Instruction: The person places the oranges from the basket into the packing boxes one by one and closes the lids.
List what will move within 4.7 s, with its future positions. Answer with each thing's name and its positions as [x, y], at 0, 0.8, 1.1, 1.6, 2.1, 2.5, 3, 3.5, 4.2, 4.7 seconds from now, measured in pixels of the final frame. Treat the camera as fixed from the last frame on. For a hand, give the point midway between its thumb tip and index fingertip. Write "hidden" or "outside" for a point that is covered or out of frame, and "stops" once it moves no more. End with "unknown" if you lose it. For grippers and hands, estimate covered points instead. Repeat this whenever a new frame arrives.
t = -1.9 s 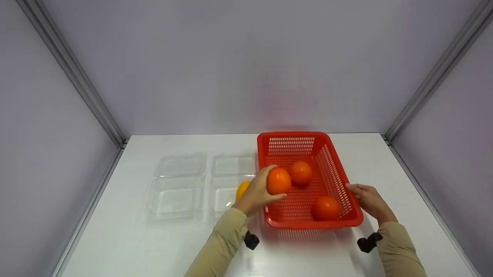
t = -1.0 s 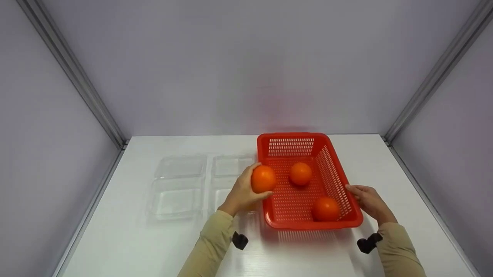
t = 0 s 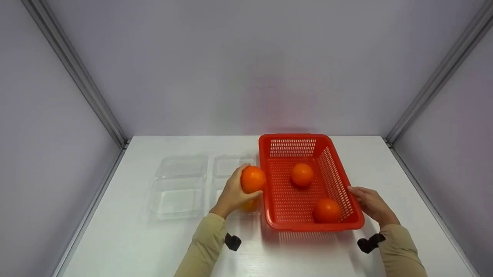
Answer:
orange: [253, 179] [241, 178] [237, 177] [233, 180] [229, 182] [227, 185] [225, 187] stops
left hand: [257, 175] [244, 174] [241, 174] [237, 176] [233, 178] [232, 182] [229, 183] stops

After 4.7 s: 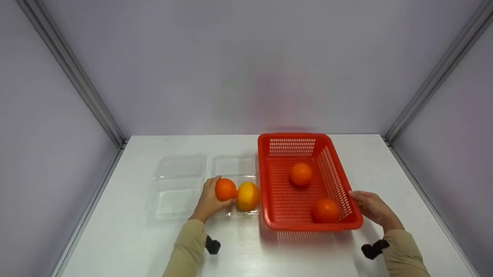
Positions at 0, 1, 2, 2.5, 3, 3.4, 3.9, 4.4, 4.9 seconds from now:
left hand: [229, 187] [229, 190] [230, 185] [231, 184] [235, 183] [240, 183] [247, 184] [252, 184] [259, 182]

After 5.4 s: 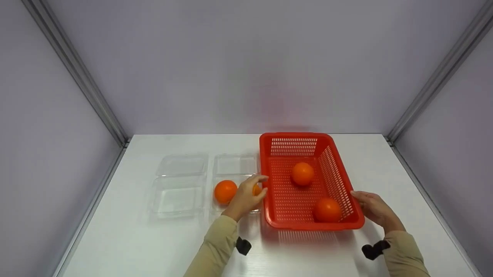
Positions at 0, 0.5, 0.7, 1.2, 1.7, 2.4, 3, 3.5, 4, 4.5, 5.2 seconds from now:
left hand: [269, 182] [278, 182] [280, 182] [288, 182] [299, 186] [310, 191] [317, 195] [320, 198] [324, 199] [327, 201] [331, 204]

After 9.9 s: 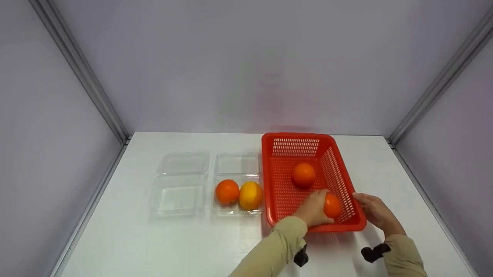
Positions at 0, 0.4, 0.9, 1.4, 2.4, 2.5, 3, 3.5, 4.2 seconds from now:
orange: [330, 205] [330, 204] [330, 204] [330, 201] [324, 197] [322, 197] [320, 195] [316, 192] [313, 191]
left hand: [331, 204] [330, 203] [331, 204] [331, 200] [327, 196] [327, 196] [324, 195] [320, 190] [317, 187]

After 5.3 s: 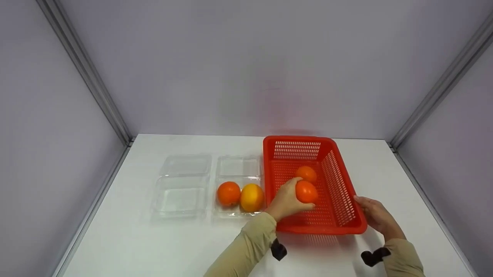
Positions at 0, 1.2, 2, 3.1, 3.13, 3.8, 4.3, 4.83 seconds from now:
orange: [306, 192] [294, 192] [288, 189] [280, 185] [280, 185] [276, 185] [269, 183] [262, 181]
left hand: [309, 189] [298, 189] [292, 185] [284, 181] [284, 180] [280, 180] [273, 177] [265, 176]

